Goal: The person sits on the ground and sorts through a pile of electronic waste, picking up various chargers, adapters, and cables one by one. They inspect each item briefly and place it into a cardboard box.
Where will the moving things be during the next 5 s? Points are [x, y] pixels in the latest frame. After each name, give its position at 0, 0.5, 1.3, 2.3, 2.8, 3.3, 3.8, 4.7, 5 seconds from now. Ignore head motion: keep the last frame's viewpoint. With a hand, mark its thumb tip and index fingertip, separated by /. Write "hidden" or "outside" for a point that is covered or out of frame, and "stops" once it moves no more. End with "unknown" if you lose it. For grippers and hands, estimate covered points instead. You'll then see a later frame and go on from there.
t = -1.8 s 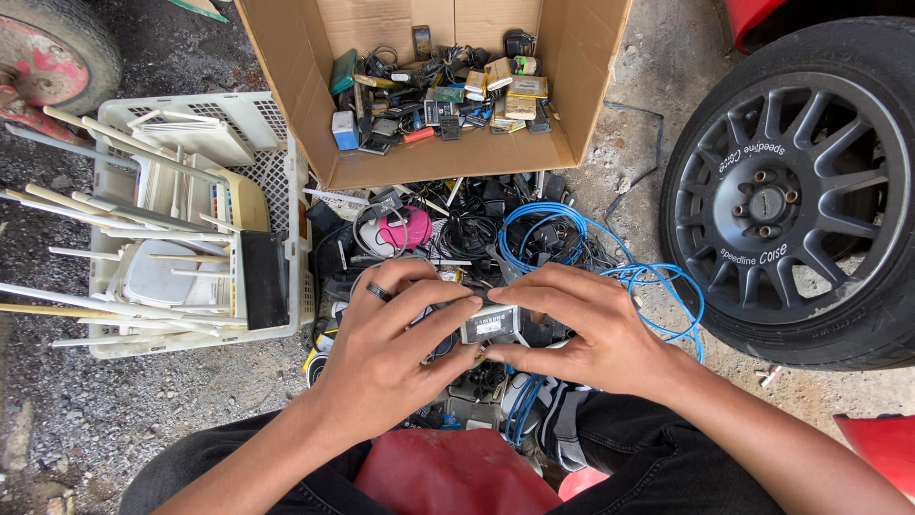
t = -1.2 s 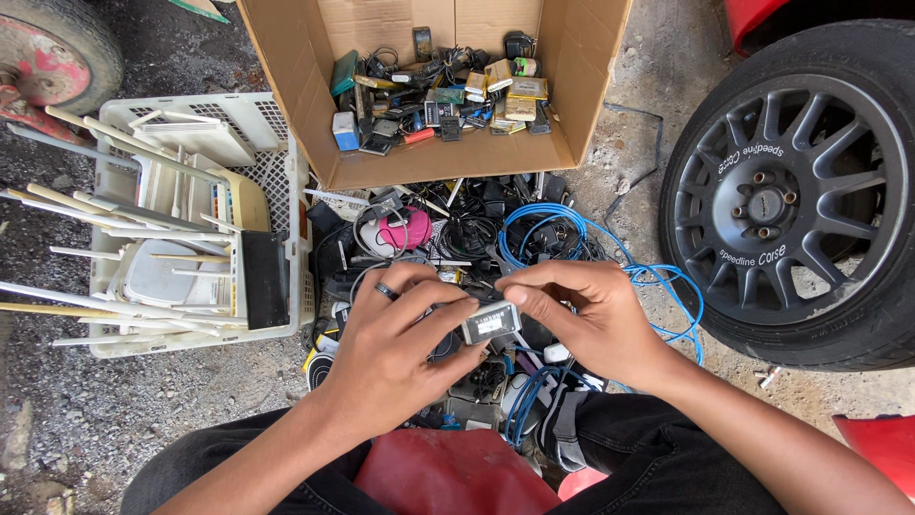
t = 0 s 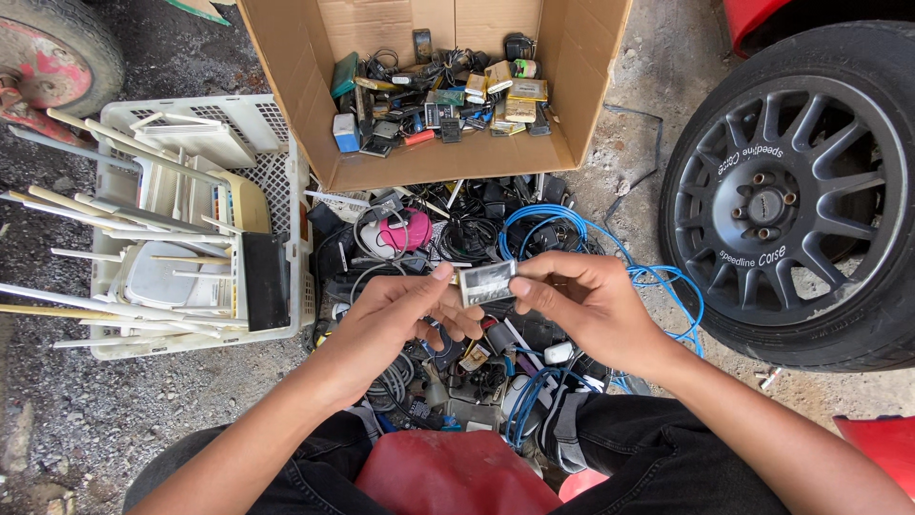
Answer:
small black and silver phone battery: [486, 283] [485, 279] [490, 279] [469, 302] [472, 275] [477, 275] [466, 284] [476, 284] [476, 279]
left hand: [445, 266]/[487, 315] [455, 268]/[478, 302] [461, 287]/[481, 272] [457, 289]/[466, 284] [461, 297]/[460, 266] [461, 293]/[454, 241] [463, 288]/[460, 248] [484, 320]/[476, 249] [483, 325]/[470, 250]
right hand: [520, 281]/[501, 280] [517, 284]/[497, 285] [497, 303]/[500, 257] [471, 337]/[480, 274] [483, 310]/[493, 255] [488, 301]/[497, 260] [479, 321]/[474, 280] [482, 318]/[487, 245] [485, 315]/[480, 239]

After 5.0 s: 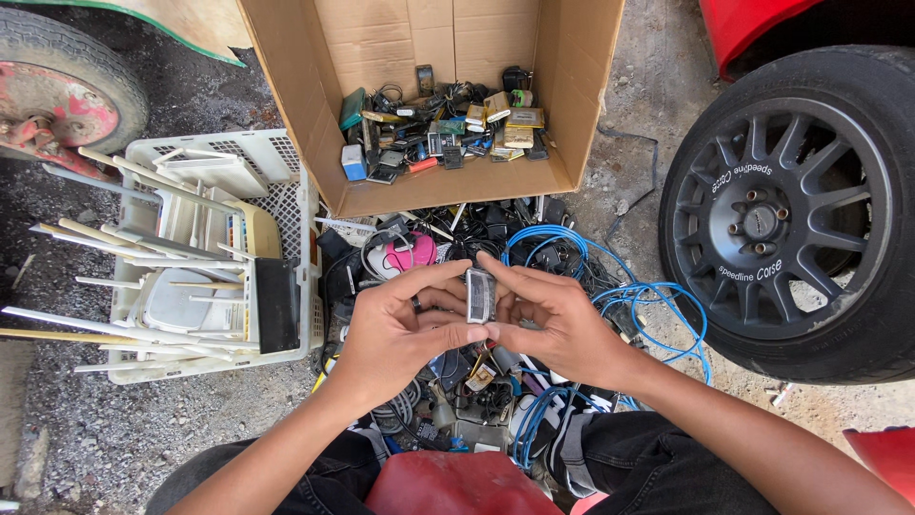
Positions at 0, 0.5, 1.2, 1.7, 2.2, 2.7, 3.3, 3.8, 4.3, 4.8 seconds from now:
small black and silver phone battery: [479, 296] [474, 285] [471, 237] [471, 181] [451, 152] hidden hidden hidden hidden hidden
left hand: [486, 339]/[472, 268] [450, 281]/[452, 282] [448, 252]/[450, 236] [459, 290]/[464, 298] [437, 259]/[443, 253] [438, 260]/[441, 252] [443, 292]/[448, 277] [467, 328]/[461, 324] [488, 342]/[480, 341] [483, 271]/[479, 287]
right hand: [488, 330]/[482, 258] [507, 284]/[481, 275] [493, 236]/[482, 245] [480, 186]/[477, 194] [460, 160]/[452, 164] [456, 180]/[453, 182] [504, 287]/[487, 288] [532, 304]/[515, 308] [549, 291]/[533, 289] [554, 298]/[530, 260]

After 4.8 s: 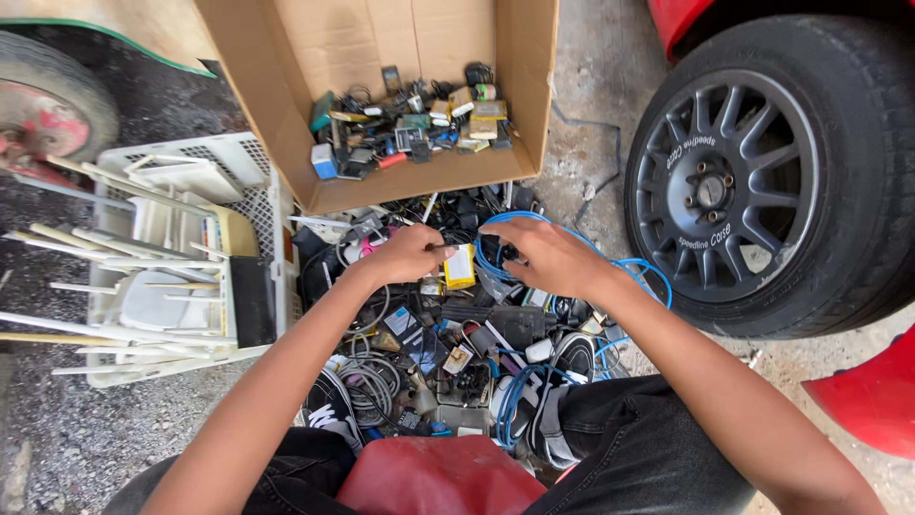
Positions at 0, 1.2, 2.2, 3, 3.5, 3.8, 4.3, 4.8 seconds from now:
yellow-edged silver pouch battery: [459, 266] [461, 245] [447, 214] [449, 242] [440, 245] [437, 246] [447, 265] [442, 249]
left hand: [446, 246]/[445, 263] [413, 246]/[439, 257] [442, 237]/[443, 225] [425, 229]/[425, 217] [428, 236]/[422, 224] [431, 252]/[426, 220] [412, 243]/[424, 227] [416, 245]/[418, 232]
right hand: [507, 260]/[484, 227] [468, 255]/[459, 257] [461, 250]/[457, 202] [469, 237]/[455, 225] [454, 248]/[446, 246] [447, 243]/[441, 242] [458, 239]/[446, 243] [461, 251]/[453, 206]

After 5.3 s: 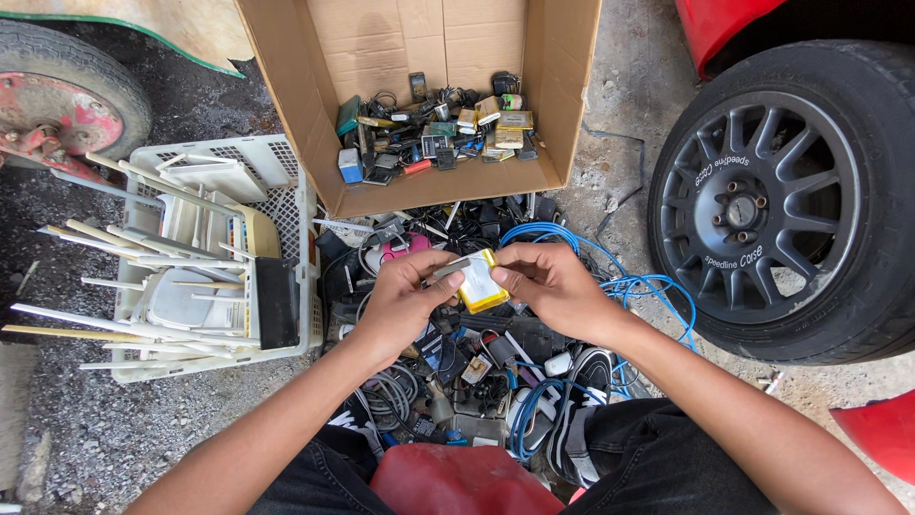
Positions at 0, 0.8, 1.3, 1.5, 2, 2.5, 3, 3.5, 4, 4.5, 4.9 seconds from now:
yellow-edged silver pouch battery: [479, 280] [475, 248] [464, 249] [463, 249] [466, 244] [460, 252] [464, 246] [458, 207] hidden hidden hidden
left hand: [464, 274]/[470, 265] [477, 266]/[477, 259] [443, 247]/[458, 242] [442, 248]/[455, 240] [430, 233]/[458, 230] [431, 248]/[445, 228] [431, 242]/[448, 232] [430, 294]/[435, 285] [409, 303]/[418, 298] [384, 299]/[390, 302] [408, 326]/[412, 317]
right hand: [494, 271]/[476, 267] [488, 254]/[474, 244] [484, 259]/[478, 253] [484, 265]/[483, 262] [496, 252]/[481, 245] [490, 250]/[487, 231] [485, 254]/[476, 238] [466, 212]/[474, 205] [426, 159]/[427, 153] [441, 216]/[431, 215] [471, 270]/[454, 270]

